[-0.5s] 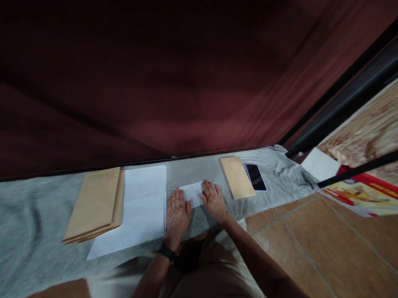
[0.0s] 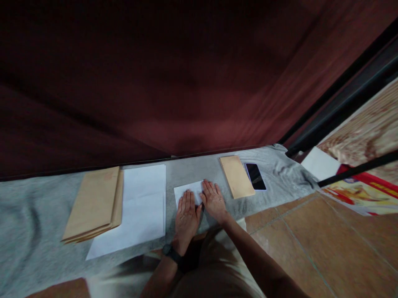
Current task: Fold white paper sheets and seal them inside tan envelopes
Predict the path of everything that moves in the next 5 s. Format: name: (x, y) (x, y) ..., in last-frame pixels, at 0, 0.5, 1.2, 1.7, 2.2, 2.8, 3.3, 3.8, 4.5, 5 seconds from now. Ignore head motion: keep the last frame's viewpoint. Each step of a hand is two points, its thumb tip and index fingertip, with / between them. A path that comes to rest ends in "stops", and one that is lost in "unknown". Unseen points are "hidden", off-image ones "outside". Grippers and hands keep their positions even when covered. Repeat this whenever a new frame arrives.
folded white paper: (192, 192) (192, 192) (192, 192) (192, 192) (192, 192) (187, 191) (201, 172) (195, 168) (192, 171) (190, 193)
left hand: (198, 207)/(193, 193) (192, 214)/(189, 199) (189, 219)/(182, 203) (198, 223)/(195, 206) (195, 225)/(188, 208) (197, 213)/(188, 197) (188, 197)/(189, 195) (186, 164)/(184, 158) (184, 161)/(182, 161) (185, 204)/(179, 208)
right hand: (202, 195)/(202, 183) (197, 203)/(195, 190) (206, 210)/(206, 195) (201, 217)/(197, 205) (212, 209)/(209, 198) (207, 198)/(206, 197) (202, 199)/(198, 191) (206, 199)/(203, 188) (208, 198)/(205, 188) (194, 207)/(190, 195)

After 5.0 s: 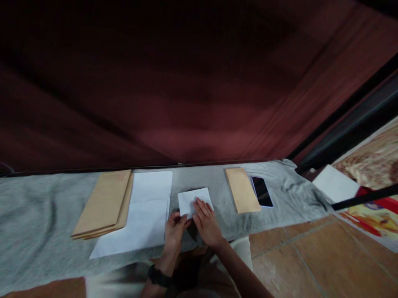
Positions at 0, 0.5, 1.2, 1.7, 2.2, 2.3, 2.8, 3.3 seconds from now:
tan envelope: (105, 200) (105, 200) (105, 200) (105, 200) (100, 201) (96, 204) (131, 211) (156, 218)
left hand: (188, 213)/(182, 216) (183, 217)/(181, 210) (196, 211)/(185, 200) (146, 210)/(129, 201) (103, 219)/(75, 219) (93, 222)/(75, 224) (134, 232)/(123, 241) (164, 238)/(152, 247)
right hand: (197, 217)/(194, 204) (196, 214)/(192, 202) (204, 210)/(203, 197) (205, 210)/(206, 197) (205, 210)/(206, 197) (205, 210)/(206, 197) (193, 213)/(193, 202) (179, 225)/(174, 222)

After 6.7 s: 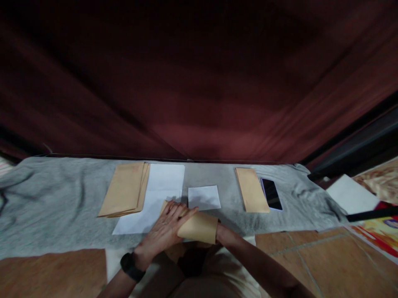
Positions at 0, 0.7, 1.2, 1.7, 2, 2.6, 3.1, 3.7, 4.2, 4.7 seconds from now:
folded white paper: (204, 198) (204, 198) (204, 198) (204, 198) (203, 196) (217, 193) (211, 202) (207, 204) stops
tan envelope: (190, 224) (190, 223) (183, 219) (172, 211) (170, 213) (170, 211) (169, 211) (171, 211) (174, 213) (175, 213)
left hand: (179, 230)/(196, 210) (185, 230)/(198, 209) (180, 228)/(192, 206) (169, 218)/(171, 196) (170, 219)/(173, 197) (172, 221)/(171, 197) (173, 221)/(171, 197) (173, 222)/(174, 197) (176, 225)/(178, 198) (178, 224)/(180, 198)

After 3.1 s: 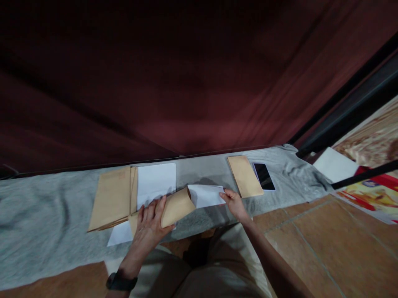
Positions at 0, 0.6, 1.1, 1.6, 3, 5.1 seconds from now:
tan envelope: (164, 212) (166, 211) (170, 213) (171, 212) (177, 209) (199, 184)
left hand: (171, 221)/(164, 198) (171, 221)/(167, 197) (174, 223)/(172, 197) (176, 222)/(173, 197) (180, 220)/(179, 195) (198, 204)/(194, 202)
right hand: (219, 194)/(218, 198) (211, 196)/(213, 203) (203, 201)/(207, 209) (204, 201)/(209, 208) (203, 202)/(204, 199) unknown

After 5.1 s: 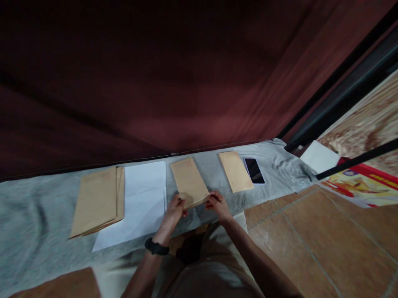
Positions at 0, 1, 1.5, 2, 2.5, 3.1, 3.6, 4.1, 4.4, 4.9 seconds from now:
left hand: (189, 202)/(186, 200) (191, 167)/(191, 159) (196, 178)/(197, 169) (198, 196)/(200, 185) (202, 213)/(200, 197) (203, 220)/(201, 203) (204, 221)/(199, 207) (196, 218)/(197, 206) (187, 218)/(193, 207) (182, 211)/(187, 205)

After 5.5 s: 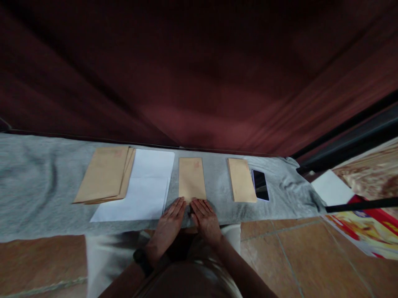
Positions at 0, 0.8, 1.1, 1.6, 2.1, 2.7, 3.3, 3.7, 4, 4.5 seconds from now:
tan envelope: (192, 180) (192, 181) (192, 180) (205, 171) (193, 183) stops
left hand: (176, 218)/(187, 203) (180, 211)/(185, 199) (184, 202)/(179, 188) (194, 193)/(190, 185) (192, 202)/(188, 191) (187, 190)/(187, 183) (199, 176)/(202, 167) (205, 193)/(211, 184) (203, 183)/(204, 171) (198, 174)/(196, 163)
right hand: (193, 215)/(189, 203) (189, 216)/(188, 203) (190, 214)/(188, 200) (210, 190)/(205, 192) unknown

